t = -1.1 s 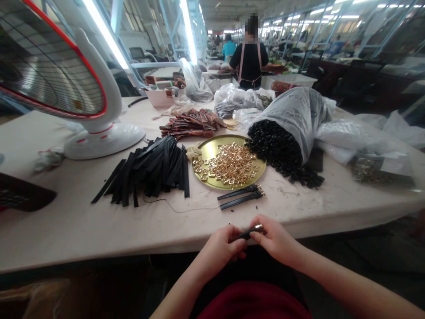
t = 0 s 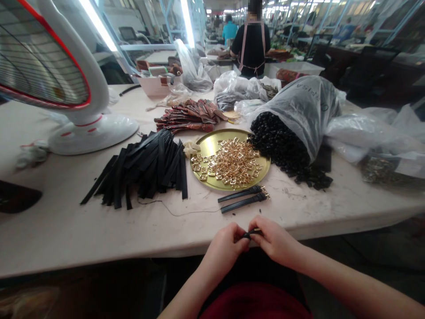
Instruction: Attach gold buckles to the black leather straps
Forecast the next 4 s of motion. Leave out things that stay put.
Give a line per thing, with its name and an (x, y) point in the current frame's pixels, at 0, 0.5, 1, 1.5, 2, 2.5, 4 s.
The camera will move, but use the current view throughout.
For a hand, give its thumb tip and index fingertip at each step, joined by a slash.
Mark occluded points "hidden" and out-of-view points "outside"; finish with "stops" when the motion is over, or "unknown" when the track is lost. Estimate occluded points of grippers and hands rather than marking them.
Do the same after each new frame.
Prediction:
black leather strap with gold buckle: (247, 235) (248, 234) (252, 227) (235, 196) stops
black leather strap: hidden hidden hidden hidden (183, 169) (273, 259) (264, 231)
left hand: (245, 243)/(246, 242) (248, 240)/(248, 241) (248, 231)/(249, 239) (209, 182)/(209, 186) (187, 179)/(183, 183) (273, 253)/(277, 256) (268, 212)/(269, 209)
right hand: (255, 236)/(251, 235) (255, 232)/(255, 232) (253, 236)/(247, 221) (250, 207)/(247, 191) (256, 202)/(251, 193) (273, 202)/(264, 201) (285, 170)/(286, 172)

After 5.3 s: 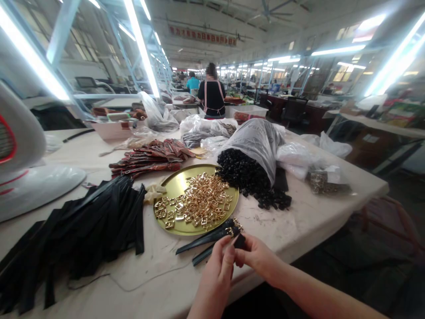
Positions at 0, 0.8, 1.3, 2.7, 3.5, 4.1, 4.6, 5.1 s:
black leather strap: (237, 245) (206, 236) (228, 252) (219, 254) (216, 252) (220, 255) (226, 259) (229, 255)
gold buckle: hidden hidden (229, 232) (227, 238) (214, 252) (218, 258) (219, 263) (221, 259)
left hand: (233, 247)/(232, 244) (208, 229)/(208, 233) (225, 255)/(226, 255) (224, 260)/(221, 266) (221, 259)/(217, 265) (226, 265)/(220, 270) (226, 266)/(222, 279) (228, 263)/(221, 276)
right hand: (234, 249)/(235, 250) (219, 202)/(219, 200) (229, 222)/(229, 217) (221, 256)/(222, 252) (219, 248)/(222, 256) (224, 250)/(226, 259) (227, 264)/(229, 268) (227, 260)/(228, 262)

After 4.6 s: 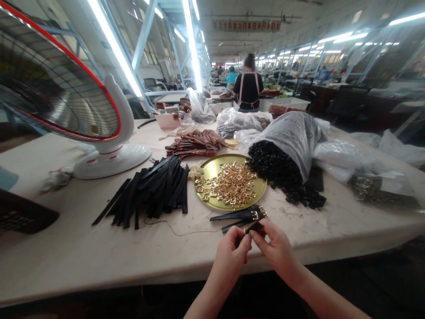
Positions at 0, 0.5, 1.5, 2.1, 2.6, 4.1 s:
black leather strap: (251, 229) (254, 227) (249, 218) (239, 228) (244, 211) (238, 228)
gold buckle: (245, 230) (247, 229) (246, 219) (243, 226) hidden (245, 223)
left hand: (251, 234)/(246, 242) (252, 233)/(245, 241) (249, 224)/(246, 233) (251, 229)/(246, 236) (246, 212)/(245, 216) (242, 232)/(242, 216)
right hand: (252, 232)/(253, 236) (252, 230)/(252, 232) (250, 216)/(250, 222) (256, 231)/(249, 227) (269, 194)/(267, 192) (245, 223)/(246, 222)

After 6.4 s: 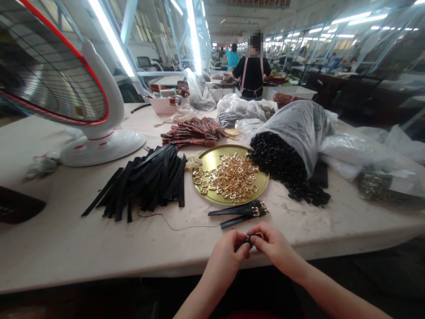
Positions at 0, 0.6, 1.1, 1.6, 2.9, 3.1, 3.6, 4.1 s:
black leather strap: (247, 241) (245, 207) (234, 208) stops
black leather strap: hidden hidden (170, 168) (226, 239) (259, 240) (264, 244) (263, 224) (256, 218)
gold buckle: (257, 236) (258, 204) hidden hidden hidden hidden hidden hidden
small black keeper loop: hidden hidden hidden hidden (289, 192) (289, 191) (278, 208) (261, 215)
left hand: (248, 244)/(248, 244) (243, 211)/(239, 207) (179, 181)/(175, 180) (239, 237)/(239, 237) (260, 219)/(263, 218) (263, 224)/(266, 221) (264, 229)/(267, 233) (253, 223)/(250, 213)
right hand: (252, 237)/(249, 236) (256, 207)/(256, 203) (259, 208)/(259, 198) (265, 225)/(258, 220) (291, 193)/(288, 193) (291, 193)/(288, 193) (278, 214)/(278, 209) (255, 224)/(257, 209)

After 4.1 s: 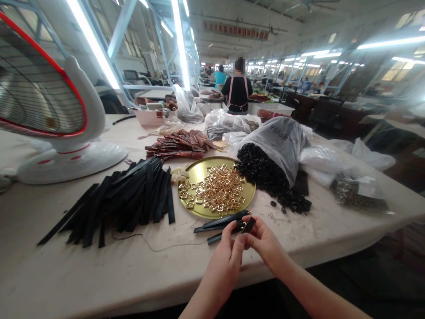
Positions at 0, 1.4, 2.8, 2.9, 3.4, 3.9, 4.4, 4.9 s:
black leather strap: (243, 231) (233, 243) (226, 232) (225, 233) (232, 243) (230, 240) (237, 240) (234, 236)
gold buckle: hidden (243, 239) (237, 238) (237, 238) (239, 247) (247, 224) (235, 240) (230, 238)
left hand: (240, 236)/(237, 226) (239, 239)/(242, 244) (236, 235)/(233, 238) (235, 236)/(233, 239) (239, 250)/(239, 252) (234, 246)/(236, 256) (235, 248)/(238, 257) (234, 242)/(232, 249)
right hand: (242, 237)/(244, 222) (245, 241)/(246, 249) (239, 231)/(235, 238) (238, 236)/(233, 239) (240, 248)/(244, 251) (252, 229)/(251, 225) (241, 244)/(239, 236) (236, 241)/(235, 242)

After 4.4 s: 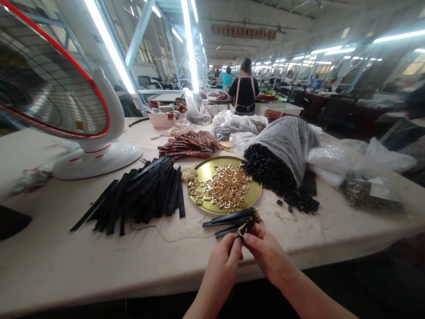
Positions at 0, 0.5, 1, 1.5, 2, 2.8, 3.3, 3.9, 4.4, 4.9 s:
black leather strap: (242, 232) (240, 230) (241, 224) (242, 231) (247, 237) (237, 209) (237, 213) (236, 220) stops
small black keeper loop: hidden hidden hidden hidden hidden hidden (257, 185) (245, 209) (242, 213) (240, 220)
left hand: (240, 239)/(243, 249) (240, 234)/(238, 241) (240, 229)/(242, 238) (245, 235)/(242, 243) (248, 240)/(240, 250) (237, 212)/(236, 222) unknown
right hand: (246, 236)/(245, 229) (241, 233)/(241, 235) (244, 223)/(244, 228) (247, 229)/(244, 231) (251, 239)/(247, 240) (265, 184)/(264, 186) (259, 185)/(257, 186) (246, 209)/(248, 213) (244, 214)/(245, 214) (241, 219)/(241, 220)

